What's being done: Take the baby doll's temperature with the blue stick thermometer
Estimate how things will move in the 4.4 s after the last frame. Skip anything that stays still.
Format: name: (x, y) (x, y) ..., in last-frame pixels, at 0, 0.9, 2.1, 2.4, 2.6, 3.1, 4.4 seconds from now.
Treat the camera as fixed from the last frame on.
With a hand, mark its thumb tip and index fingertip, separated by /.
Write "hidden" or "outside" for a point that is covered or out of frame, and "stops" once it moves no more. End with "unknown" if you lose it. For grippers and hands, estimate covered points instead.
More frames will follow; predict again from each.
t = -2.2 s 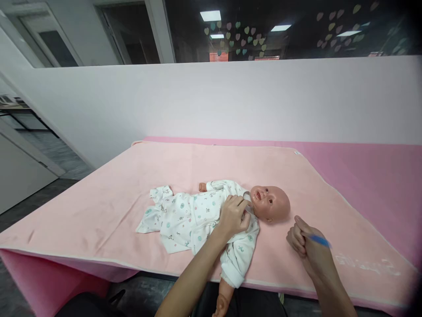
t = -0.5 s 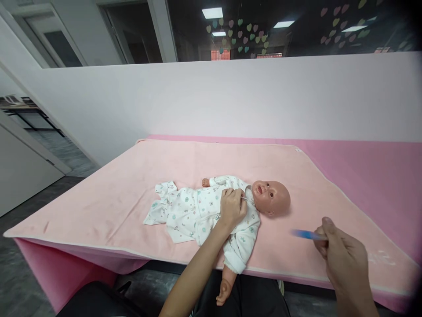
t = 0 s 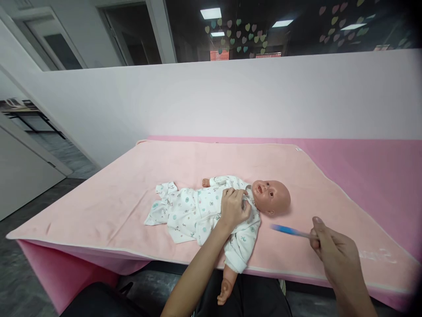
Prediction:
blue stick thermometer: (295, 232) (332, 256) (342, 261) (297, 241) (330, 254) (312, 258) (296, 246)

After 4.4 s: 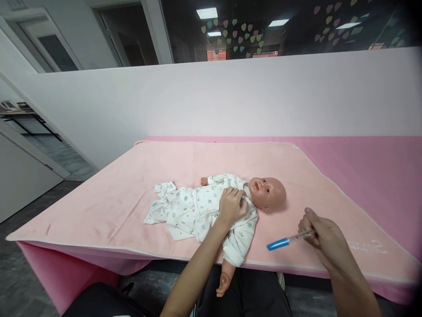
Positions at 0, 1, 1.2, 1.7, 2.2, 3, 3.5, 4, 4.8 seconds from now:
blue stick thermometer: (291, 240) (323, 246) (328, 233) (281, 225) (286, 227) stops
left hand: (243, 201)/(246, 199) (242, 200)/(246, 199) (242, 201)/(245, 199) (245, 202)/(248, 199) (241, 201)/(243, 203) (236, 202)/(236, 203) (236, 202)/(237, 203) (224, 209)/(228, 204) (227, 208)/(230, 207)
right hand: (310, 212)/(320, 241) (302, 213)/(307, 238) (302, 213)/(307, 238) (300, 216)/(299, 234) (270, 218)/(264, 207) (244, 198)/(244, 189) (243, 199)/(239, 195) (249, 199)/(243, 197) (239, 205)/(238, 192)

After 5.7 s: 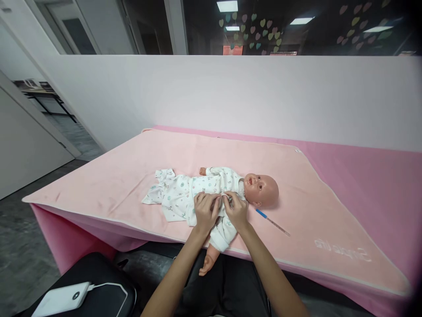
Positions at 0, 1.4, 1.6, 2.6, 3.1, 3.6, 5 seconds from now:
left hand: (217, 200)/(220, 198) (206, 202)/(209, 203) (207, 202)/(209, 201) (210, 204)/(212, 200) (208, 202)/(211, 202) (205, 200)/(202, 199) (217, 170)/(219, 173)
right hand: (226, 197)/(224, 194) (213, 203)/(210, 202) (214, 203)/(211, 201) (215, 202)/(212, 199) (214, 203)/(210, 199) (216, 201)/(214, 201) (290, 228)/(290, 226)

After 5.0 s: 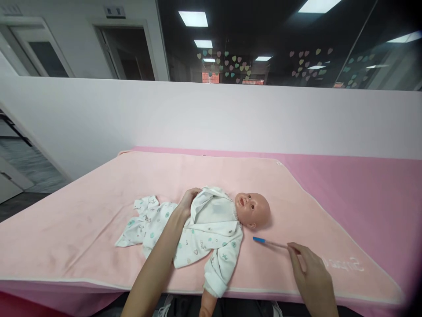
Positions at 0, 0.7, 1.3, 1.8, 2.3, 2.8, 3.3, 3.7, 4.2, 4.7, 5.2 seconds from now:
left hand: (207, 193)/(209, 196) (201, 190)/(203, 193) (189, 209)/(194, 200) (189, 254)/(202, 247) (210, 189)/(207, 188) (209, 193)/(202, 198) stops
right hand: (290, 251)/(289, 247) (223, 196)/(220, 201) (230, 202)/(221, 201) (235, 235)/(230, 233) (252, 190)/(250, 189) (264, 189)/(259, 189) (265, 188)/(260, 188) (262, 189)/(256, 190) (261, 189)/(254, 190) stops

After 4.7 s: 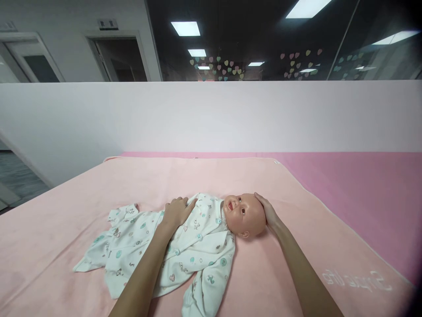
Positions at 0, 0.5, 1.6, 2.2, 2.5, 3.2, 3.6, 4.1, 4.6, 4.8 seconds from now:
blue stick thermometer: hidden hidden hidden hidden hidden hidden hidden hidden (211, 194) (220, 148)
doll's white patterned onesie: (169, 247) (169, 247) (169, 247) (169, 247) (169, 247) (175, 245) (171, 247) (164, 255) (166, 253) (164, 250)
left hand: (195, 199)/(189, 208) (196, 200)/(189, 209) (197, 200)/(189, 209) (198, 200)/(189, 208) (198, 200)/(190, 209) (224, 236)/(221, 222) (210, 205)/(212, 200) (196, 196)/(201, 193) (194, 190)/(198, 193) (195, 189)/(200, 193)
right hand: (253, 193)/(246, 196) (255, 192)/(245, 195) (254, 193)/(247, 195) (261, 192)/(254, 193) (258, 192)/(250, 193) (267, 189)/(260, 186) (264, 189)/(258, 189) (206, 207)/(208, 208) (220, 187)/(226, 197) (240, 155)/(235, 170)

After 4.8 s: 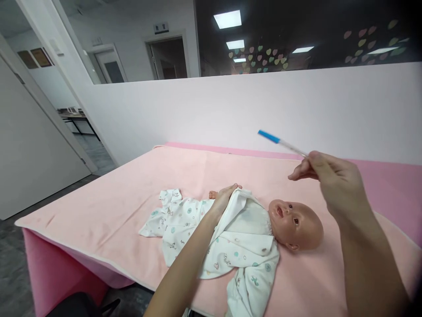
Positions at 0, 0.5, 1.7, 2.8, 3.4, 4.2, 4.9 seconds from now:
blue stick thermometer: (285, 144) (259, 159) (331, 285) stops
left hand: (239, 184)/(241, 188) (255, 211)/(254, 209) (255, 210)/(259, 207) (257, 221)/(260, 216) (257, 227)/(263, 214) (252, 220)/(260, 214) (252, 218)/(259, 217)
right hand: (316, 154)/(302, 171) (288, 162)/(282, 183) (290, 261)/(278, 243) (262, 224)/(260, 217) (260, 224)/(258, 217) (260, 225)/(253, 218) (262, 222)/(256, 215)

